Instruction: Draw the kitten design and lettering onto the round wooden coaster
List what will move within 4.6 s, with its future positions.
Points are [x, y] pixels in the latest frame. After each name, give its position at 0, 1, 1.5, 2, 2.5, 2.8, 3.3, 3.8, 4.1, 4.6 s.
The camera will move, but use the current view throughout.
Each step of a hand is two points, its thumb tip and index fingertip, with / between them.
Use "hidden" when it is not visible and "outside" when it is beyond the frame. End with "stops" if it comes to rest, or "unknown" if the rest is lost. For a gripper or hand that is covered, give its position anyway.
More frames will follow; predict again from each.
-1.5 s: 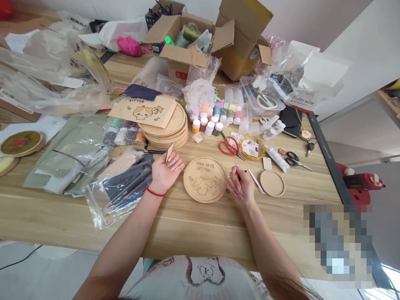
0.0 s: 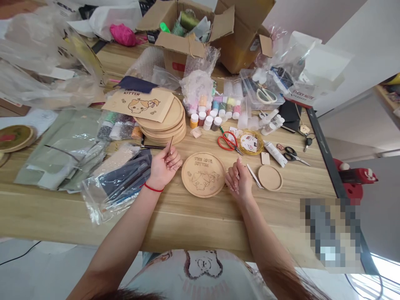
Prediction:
black pen: [238, 172] [233, 165] [233, 168] [232, 171] [232, 174] [232, 167] [199, 161] [195, 158] [194, 156] [190, 155]
right hand: [238, 158]/[237, 176] [232, 163]/[240, 181] [236, 162]/[242, 180] [236, 162]/[242, 180] [246, 154]/[227, 167] [251, 146]/[224, 162] [192, 152]/[192, 155] [187, 154]/[188, 153] [185, 154]/[185, 154] [184, 154]/[183, 156]

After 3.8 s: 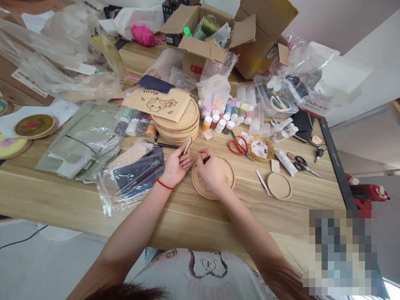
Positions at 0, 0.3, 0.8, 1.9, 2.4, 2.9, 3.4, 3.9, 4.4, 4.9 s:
black pen: [206, 159] [205, 158] [201, 156] [206, 160] [210, 162] [211, 166] [209, 163] [222, 161] [237, 177] [226, 172]
right hand: [199, 155]/[199, 154] [197, 155]/[196, 154] [195, 154]/[194, 157] [197, 154]/[201, 162] [197, 162]/[201, 165] [201, 172]/[199, 170] [200, 168]/[204, 166] [211, 163]/[220, 161] [226, 178]/[236, 177] [215, 172]/[224, 173]

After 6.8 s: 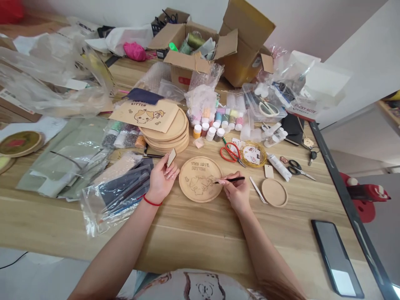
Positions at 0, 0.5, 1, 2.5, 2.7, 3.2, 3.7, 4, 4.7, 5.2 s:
small wooden tag: [171, 157] [178, 161] [180, 164] [200, 225] stops
black pen: [230, 180] [229, 183] [227, 186] [229, 184] [232, 180] [232, 180] [234, 182] [226, 168] [216, 174] [214, 174]
left hand: [171, 154]/[169, 164] [176, 157]/[172, 166] [178, 160]/[174, 167] [202, 210]/[194, 209] [214, 213]/[213, 204] [215, 208]/[216, 192] [211, 206]/[214, 191] [209, 206]/[213, 192] [209, 206]/[213, 196] [209, 207]/[207, 208]
right hand: [221, 179]/[230, 180] [217, 185]/[226, 184] [216, 186]/[225, 184] [222, 183]/[225, 179] [229, 173]/[228, 176] [230, 171]/[226, 177] [239, 168]/[231, 179] [219, 172]/[220, 166] [229, 170]/[229, 166] [269, 164]/[271, 159]

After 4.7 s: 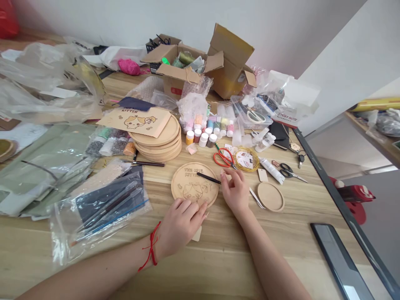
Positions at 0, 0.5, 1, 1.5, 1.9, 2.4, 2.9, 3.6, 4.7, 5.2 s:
B-7000 glue tube: [273, 171] [267, 167] [271, 166] [275, 167] [282, 167] [308, 165] [350, 148] [262, 192] [245, 191] [294, 181]
left hand: [205, 214]/[209, 203] [204, 216]/[202, 218] [205, 221]/[195, 232] [232, 220]/[234, 196] [255, 185]/[250, 165] [254, 185]/[250, 166] [254, 185]/[249, 166] [237, 205]/[231, 201] [161, 166]/[166, 164] [136, 159]/[129, 137]
right hand: [224, 174]/[224, 171] [262, 168]/[263, 162] [272, 171]/[276, 168] [272, 170]/[276, 169] [278, 168]/[279, 166] [298, 161]/[307, 163] [346, 138]/[363, 149] [262, 185]/[266, 184] [241, 184]/[232, 183] [280, 169]/[281, 166]

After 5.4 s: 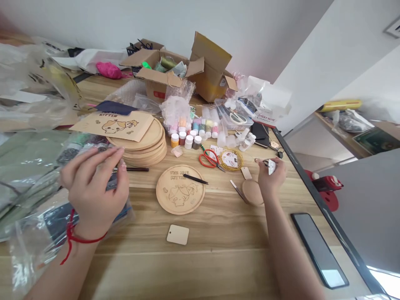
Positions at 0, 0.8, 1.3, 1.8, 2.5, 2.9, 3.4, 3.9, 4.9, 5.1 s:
B-7000 glue tube: [269, 166] [247, 155] [246, 156] [267, 156] [244, 161] stops
left hand: [123, 170]/[124, 148] [227, 156]/[226, 156] [241, 153]/[240, 153] [240, 146]/[236, 149] [241, 149]/[237, 159] [237, 146]/[234, 157] [246, 151]/[238, 158] [237, 141]/[232, 148] [245, 149]/[240, 159] [244, 149]/[239, 157]
right hand: [260, 160]/[269, 161] [231, 158]/[247, 148] [230, 160]/[244, 149] [254, 150]/[258, 144] [241, 155]/[238, 148] [241, 156]/[239, 152] stops

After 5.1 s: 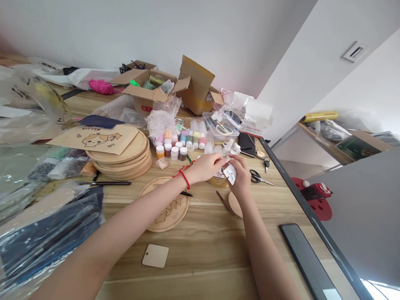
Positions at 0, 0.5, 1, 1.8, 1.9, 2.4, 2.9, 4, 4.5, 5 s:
B-7000 glue tube: [229, 172] [228, 173] [229, 172] [229, 172] [229, 172] [231, 175] [231, 171] [202, 200] [203, 206] [203, 204]
left hand: [226, 160]/[222, 168] [219, 152]/[215, 161] [227, 164]/[219, 170] [219, 158]/[218, 164] [222, 165]/[219, 173] [228, 173]/[228, 176] [236, 179]/[233, 171] [167, 237]/[171, 223] [166, 240]/[170, 226] [160, 242]/[168, 232]
right hand: [226, 168]/[225, 162] [226, 167]/[223, 164] [227, 169]/[224, 164] [227, 168]/[224, 163] [227, 168]/[225, 163] [234, 166]/[226, 154] [233, 171]/[226, 159] [197, 189]/[190, 198] [193, 197]/[189, 206] [193, 196]/[190, 205]

